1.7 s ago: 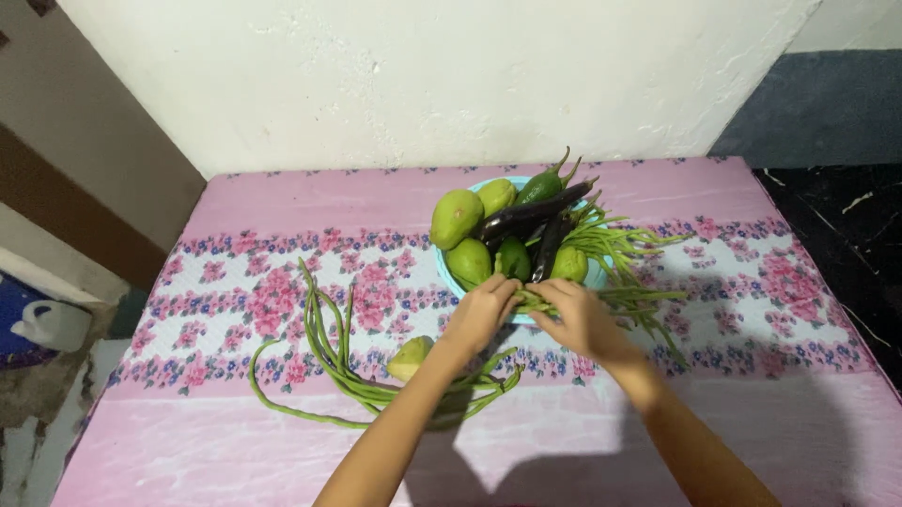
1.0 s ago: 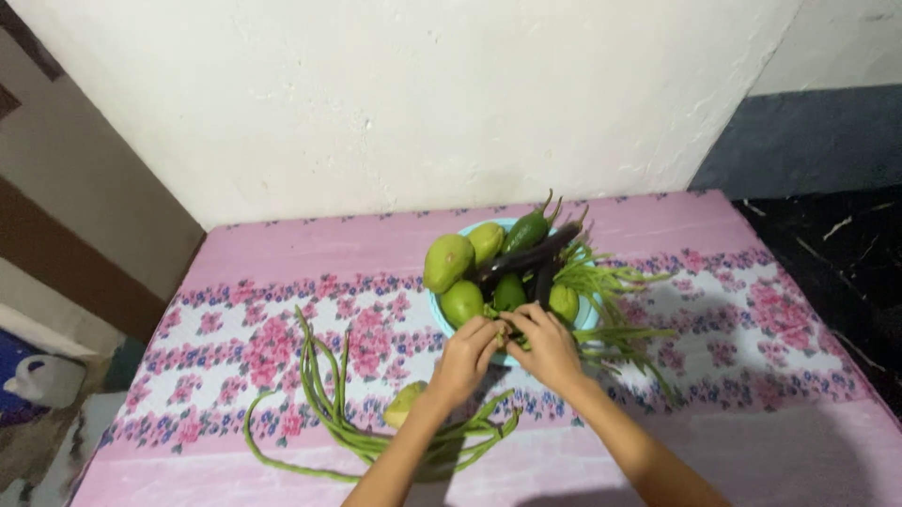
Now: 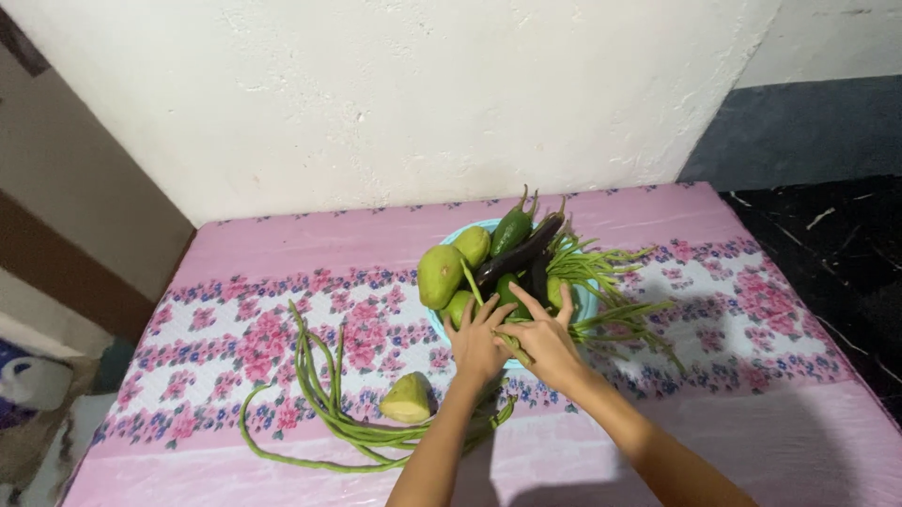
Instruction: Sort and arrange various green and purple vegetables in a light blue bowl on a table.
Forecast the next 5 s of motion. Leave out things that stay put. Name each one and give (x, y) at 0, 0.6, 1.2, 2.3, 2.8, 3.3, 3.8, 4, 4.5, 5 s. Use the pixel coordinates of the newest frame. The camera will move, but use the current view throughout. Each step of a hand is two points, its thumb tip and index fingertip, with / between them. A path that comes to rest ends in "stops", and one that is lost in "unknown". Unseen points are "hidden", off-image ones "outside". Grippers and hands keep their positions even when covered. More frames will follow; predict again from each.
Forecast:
bunch of long green beans: (507, 335) (511, 309) (486, 297) (454, 313) (449, 316) (434, 322) (407, 325) (398, 321) (402, 302) (357, 297)
left hand: (519, 345)/(512, 305) (517, 324)/(505, 293) (489, 310)/(490, 304) (443, 291)/(470, 307) (431, 292)/(450, 321) (404, 290)/(425, 325) (381, 283)/(401, 328) (367, 286)/(390, 325) (336, 264)/(371, 301) (248, 245)/(286, 280)
right hand: (497, 342)/(499, 335) (502, 316)/(498, 307) (506, 296)/(506, 271) (503, 323)/(492, 295) (512, 305)/(498, 292) (515, 306)/(496, 294) (515, 302)/(493, 291) (511, 332)/(480, 295) (479, 336)/(477, 311) (427, 341)/(430, 332)

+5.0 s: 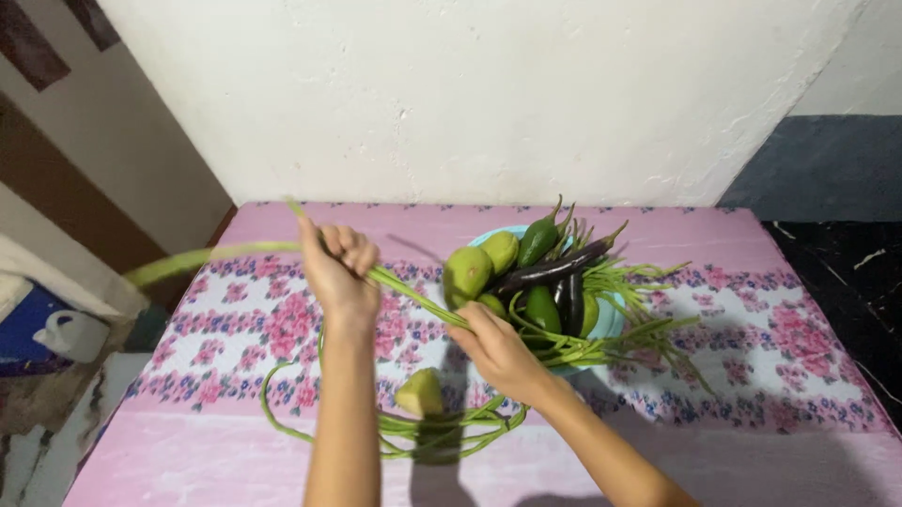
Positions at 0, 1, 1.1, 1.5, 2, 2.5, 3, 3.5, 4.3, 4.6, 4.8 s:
bunch of long green beans: (392, 282) (426, 318) (413, 336) (404, 411) (436, 415) (396, 419) stops
bunch of long green beans: hidden hidden hidden hidden hidden (546, 337) (539, 334) (524, 330) (509, 314) (529, 303) (542, 294)
left hand: (297, 224)/(328, 259) (434, 325)/(434, 303) (404, 343)/(418, 321) (382, 427)/(379, 394) (415, 412)/(414, 394) (527, 353)/(528, 347) (537, 350)/(534, 343) (517, 344)/(518, 339) (493, 297)/(504, 300) (522, 284)/(531, 285) (553, 280)/(556, 279)
right hand: (453, 332)/(455, 324) (458, 319)/(452, 304) (447, 348)/(439, 327) (454, 419)/(445, 396) (500, 416)/(488, 403) (583, 323)/(578, 311) (551, 349)/(553, 344) (524, 345)/(525, 315) (528, 353)/(528, 324) (534, 331)/(538, 308) (541, 324)/(547, 305)

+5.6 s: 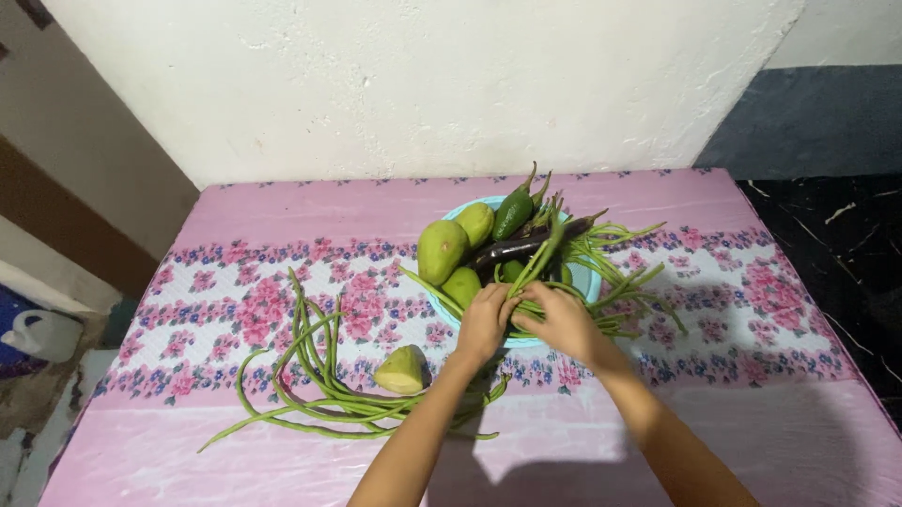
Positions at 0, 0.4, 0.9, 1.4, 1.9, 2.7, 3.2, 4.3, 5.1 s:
bunch of long green beans: (516, 289) (504, 287) (507, 286) (501, 282) (458, 311) (377, 340) (311, 389) (359, 439) (358, 426)
left hand: (512, 300)/(510, 288) (501, 293)/(501, 289) (493, 290)/(495, 274) (487, 278)/(495, 275) (423, 284)/(447, 288) (267, 307)/(300, 317) (194, 364)/(228, 364) (286, 363)/(311, 355) (294, 375)/(301, 359)
right hand: (516, 318)/(522, 291) (532, 339)/(514, 309) (525, 313)/(512, 299) (525, 312)/(513, 297) (522, 321)/(507, 305) (452, 334)/(453, 317) (353, 332)/(331, 322) (402, 361)/(385, 342) (426, 432)/(416, 411)

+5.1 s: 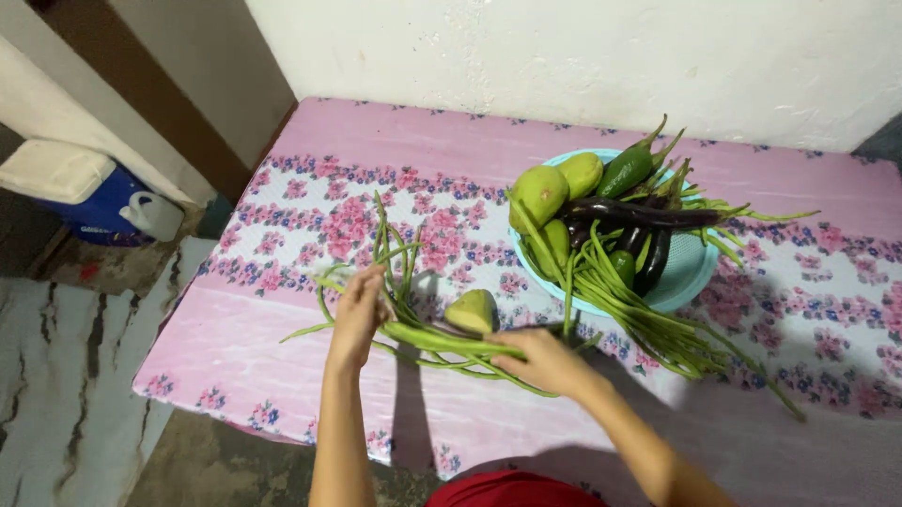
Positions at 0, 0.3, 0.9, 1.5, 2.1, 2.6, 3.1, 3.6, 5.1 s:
bunch of long green beans: (437, 339) (455, 349) (446, 331) stops
bunch of long green beans: hidden hidden hidden (657, 279) (648, 271) (672, 236) (675, 229) (672, 234) (660, 238)
left hand: (377, 282)/(383, 269) (402, 314)/(391, 290) (503, 313)/(497, 302) (589, 340)/(584, 331) (626, 342)/(611, 282) (622, 319)/(639, 257) (615, 324)/(643, 267) (636, 317)/(650, 257) (624, 314)/(611, 260)
right hand: (492, 362)/(484, 341) (515, 378)/(502, 359) (565, 349)/(562, 335) (617, 301)/(629, 284) (613, 290)/(632, 290) (647, 263)/(666, 260) (636, 255)/(653, 256) (606, 274)/(616, 263) (626, 268)/(632, 266)

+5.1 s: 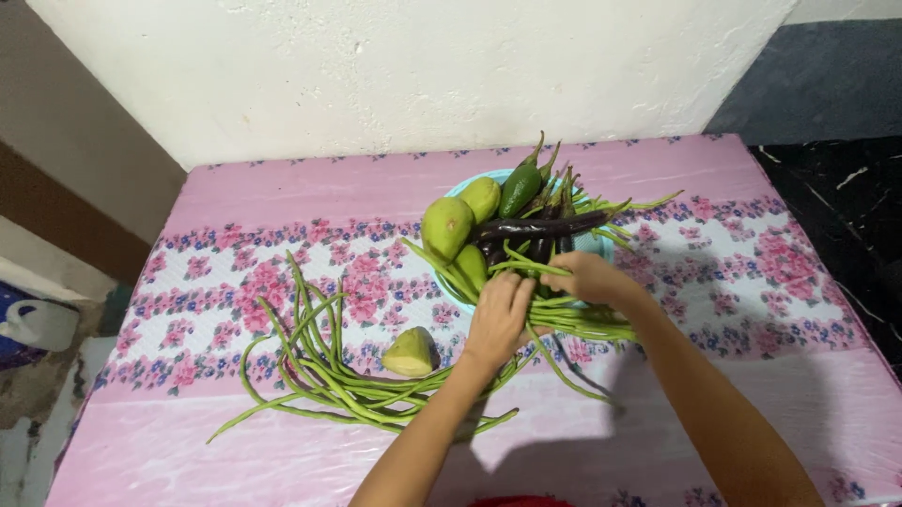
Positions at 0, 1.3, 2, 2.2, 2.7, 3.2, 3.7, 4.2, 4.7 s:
bunch of long green beans: (543, 269) (326, 299) (292, 384) (366, 409) stops
large bunch of long green beans: (578, 318) (578, 318) (578, 318) (578, 318) (578, 318) (587, 306) (594, 301) (590, 297) (581, 304)
left hand: (551, 328)/(527, 280) (506, 359)/(514, 300) (169, 299)/(204, 275) (253, 343)/(267, 344) (360, 309)/(321, 297) (472, 293)/(453, 273) (471, 283)/(456, 268) (475, 288)/(414, 256) (485, 326)/(426, 260)
right hand: (545, 282)/(550, 279) (373, 264)/(388, 251) (396, 403)/(385, 370) (461, 406)/(456, 394) (555, 388)/(557, 375) (628, 316)/(635, 297) (649, 317)/(648, 324) (612, 284)/(614, 289) (624, 319)/(615, 311)

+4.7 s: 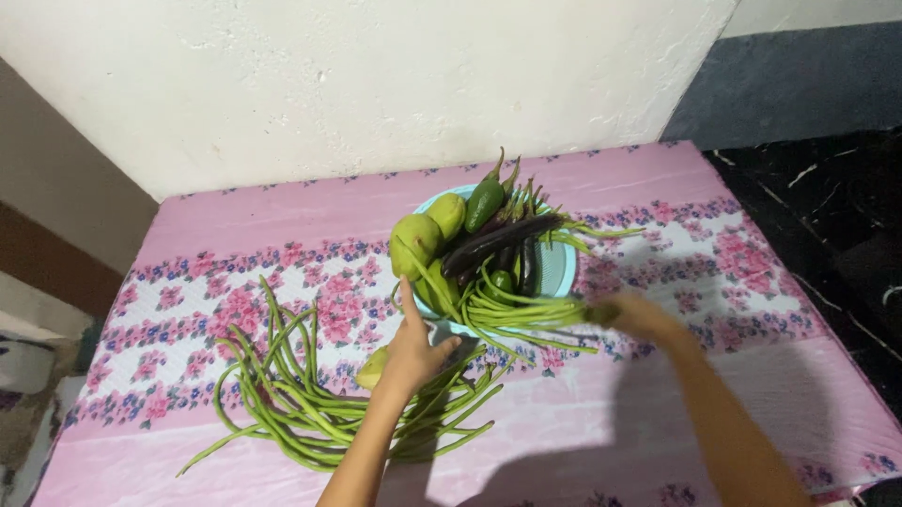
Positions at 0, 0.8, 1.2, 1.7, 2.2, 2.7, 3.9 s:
large bunch of long green beans: (533, 311) (472, 272) (485, 247) (478, 278) (493, 296) (546, 317) (529, 278)
left hand: (455, 340)/(394, 278) (443, 294)/(434, 266) (428, 276)/(436, 263) (332, 305)/(353, 283) (473, 368)/(420, 283) (534, 378)/(541, 301) (507, 310)/(517, 280)
right hand: (593, 325)/(584, 318) (477, 240)/(481, 232) (516, 201)/(510, 188) (493, 272)/(500, 256) (525, 290)/(524, 270) (573, 328)/(558, 300) (531, 282)/(561, 257)

